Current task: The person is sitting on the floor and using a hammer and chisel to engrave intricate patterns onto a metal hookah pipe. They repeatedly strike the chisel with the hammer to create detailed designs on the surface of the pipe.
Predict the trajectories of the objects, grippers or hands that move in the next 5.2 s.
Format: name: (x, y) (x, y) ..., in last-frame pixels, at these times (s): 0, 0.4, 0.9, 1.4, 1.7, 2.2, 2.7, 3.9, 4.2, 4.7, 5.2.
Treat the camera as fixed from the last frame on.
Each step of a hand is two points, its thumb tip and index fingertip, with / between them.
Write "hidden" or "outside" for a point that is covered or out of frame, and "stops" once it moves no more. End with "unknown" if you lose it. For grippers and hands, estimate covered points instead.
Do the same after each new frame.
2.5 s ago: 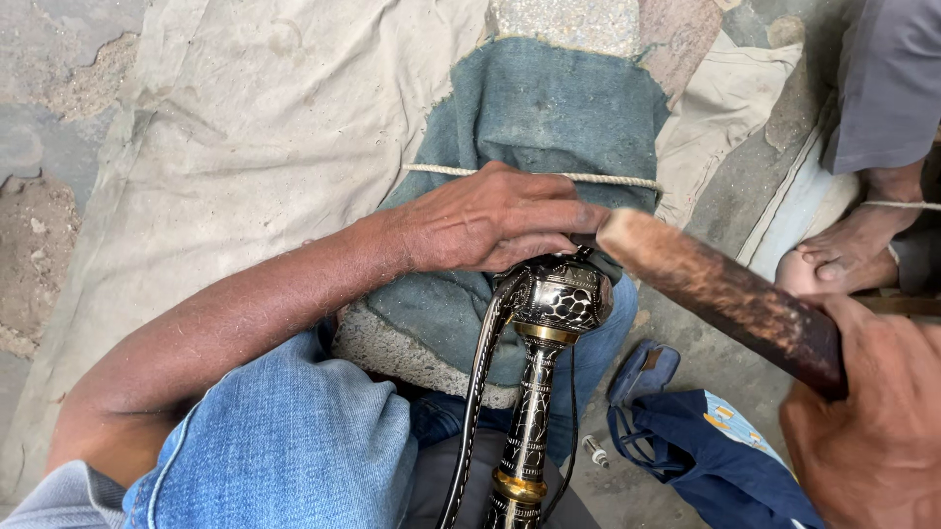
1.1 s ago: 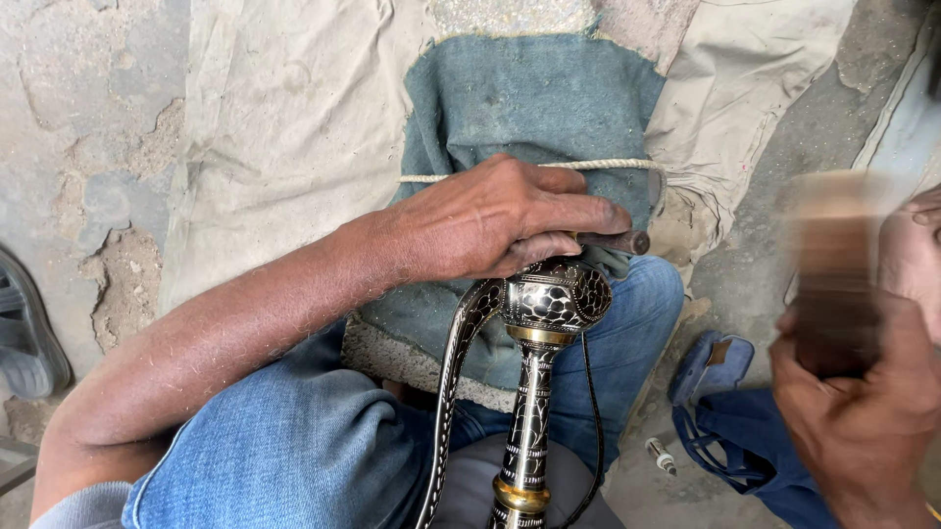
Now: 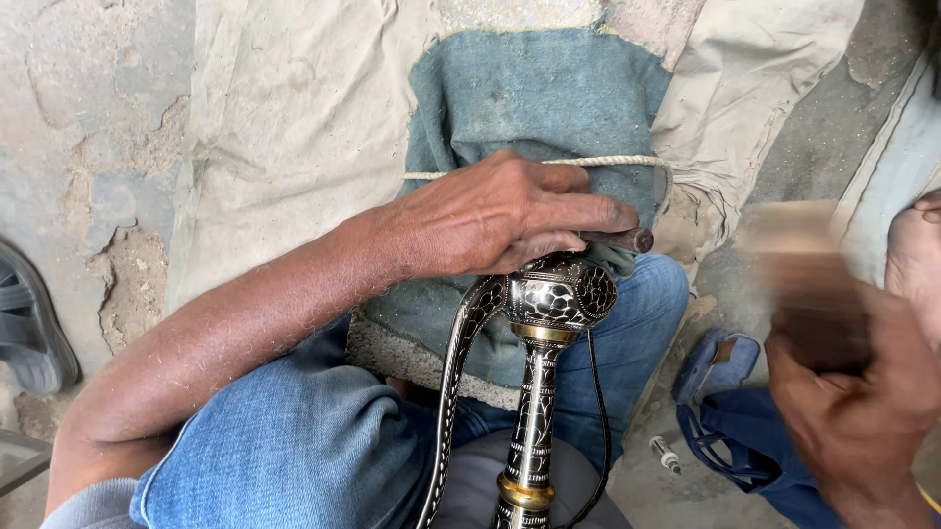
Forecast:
wooden mallet stick: (809, 294) (781, 288) (871, 295) (831, 288) (861, 298) (809, 287) (731, 291) (741, 298) (688, 288) (700, 395) (687, 407)
small metal chisel: (617, 240) (622, 240) (621, 247) (637, 220) (637, 234) (636, 241) (627, 240) (635, 243) (634, 245) (435, 278) (479, 287)
engraved metal hookah vessel with spout: (543, 353) (543, 352) (546, 353) (546, 351) (549, 351) (549, 349) (547, 349) (553, 348) (563, 351) (505, 338) (500, 336)
left hand: (584, 257)/(630, 223) (587, 252)/(629, 223) (584, 253)/(626, 231) (601, 241)/(636, 210) (604, 251)/(655, 221) (607, 256)/(660, 227) (595, 251)/(655, 225) (598, 248)/(648, 228) (608, 236)/(652, 235) (409, 316)/(433, 292) (456, 316)/(494, 289)
right hand: (786, 320)/(828, 284) (798, 324)/(834, 292) (802, 319)/(847, 293) (759, 330)/(784, 318) (763, 325)/(800, 304) (737, 320)/(766, 300) (737, 321)/(766, 298) (746, 321)/(778, 305) (700, 343)/(716, 318) (613, 462)/(628, 430) (582, 487)/(606, 431)

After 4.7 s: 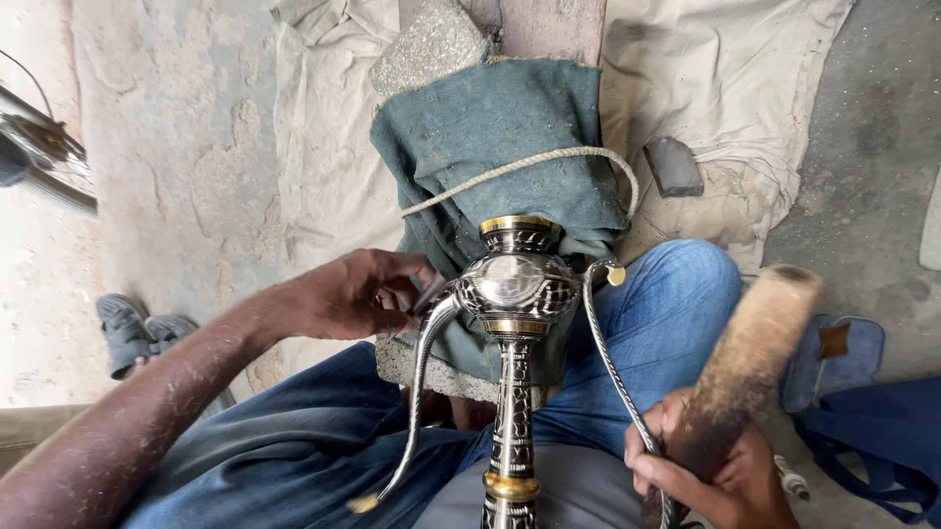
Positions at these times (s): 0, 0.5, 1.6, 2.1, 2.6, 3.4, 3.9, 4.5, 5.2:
wooden mallet stick: (740, 382) (717, 395) (460, 269) (628, 308) (660, 340) (649, 302) (648, 296) (776, 308) (656, 311)
small metal chisel: (431, 295) (442, 293) (343, 200) (486, 160) (577, 212) (570, 233) stops
engraved metal hookah vessel with spout: (515, 344) (494, 339) (378, 391) (448, 312) (431, 317) stops
left hand: (412, 330)/(432, 307) (426, 320)/(455, 292) (356, 238)/(356, 202) (482, 204)/(488, 183) (552, 238)/(574, 220) (545, 255)/(587, 228) stops
right hand: (647, 464)/(660, 428) (601, 487)/(623, 427) (391, 402)/(386, 330) (567, 375)/(572, 307) (610, 397)/(637, 352) (637, 371)/(677, 346) (646, 372)/(678, 347) (660, 364)/(682, 353) (633, 375)/(662, 361)

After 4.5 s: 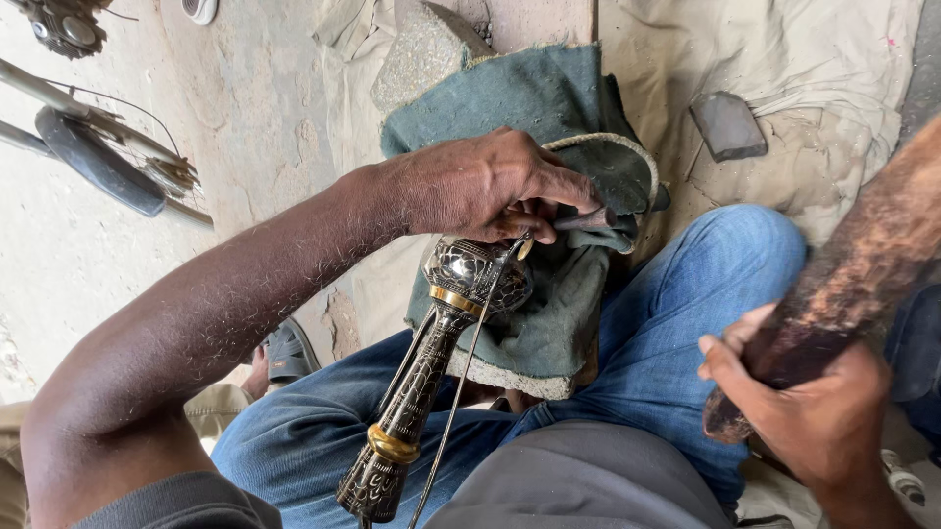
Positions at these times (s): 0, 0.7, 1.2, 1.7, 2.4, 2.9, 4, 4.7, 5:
wooden mallet stick: (841, 287) (703, 292) (857, 231) (686, 220) (709, 203) (768, 189) (769, 156) (696, 167) (722, 137)
small metal chisel: (579, 222) (582, 227) (547, 195) (553, 196) (552, 200) (556, 202) (509, 150) (518, 172) (527, 171)
left hand: (554, 245)/(601, 208) (556, 246)/(601, 213) (538, 229)/(560, 185) (541, 231)/(569, 186) (540, 231)/(565, 182) (544, 230)/(571, 186) (523, 191)/(518, 155) (520, 212)/(531, 153) (519, 210)/(532, 152)
right hand: (700, 352)/(725, 340) (678, 362)/(711, 347) (737, 331)/(780, 289) (748, 292)/(770, 234) (738, 271)/(764, 229) (740, 272)/(762, 231) (802, 254)/(825, 190) (775, 203)/(783, 138) (782, 241)/(785, 171)

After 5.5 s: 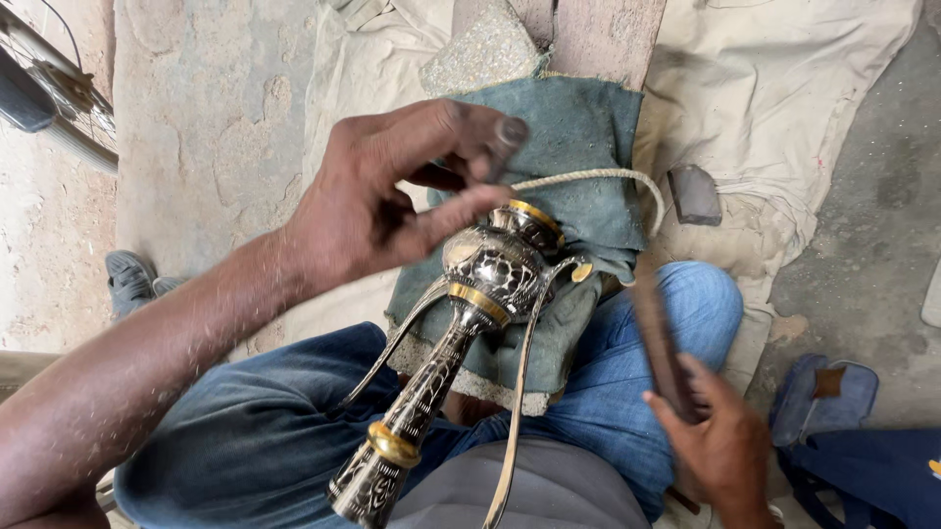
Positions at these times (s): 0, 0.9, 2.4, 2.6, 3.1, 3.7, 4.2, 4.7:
small metal chisel: (501, 150) (435, 204) (447, 333) (452, 299) (469, 369) (483, 426) (325, 421) (386, 284)
engraved metal hookah vessel with spout: (469, 319) (489, 348) (531, 395) (537, 386) (569, 471) (628, 481) (513, 413) (496, 414)
green cloth: (559, 198) (559, 198) (559, 198) (559, 198) (559, 198) (527, 238) (518, 256) (517, 251)
left hand: (491, 202)/(498, 152) (432, 240)/(446, 206) (456, 380)/(478, 365) (480, 332)/(478, 333) (449, 365)/(456, 350) (484, 421)/(504, 389) (360, 408)/(365, 388) (413, 283)/(412, 257)
right hand: (652, 396)/(686, 364) (439, 439)/(435, 429) (630, 307)/(639, 287) (618, 299)/(636, 286) (657, 446)/(651, 418) (737, 490)/(725, 462) (578, 418)/(568, 418) (708, 424)/(710, 402)

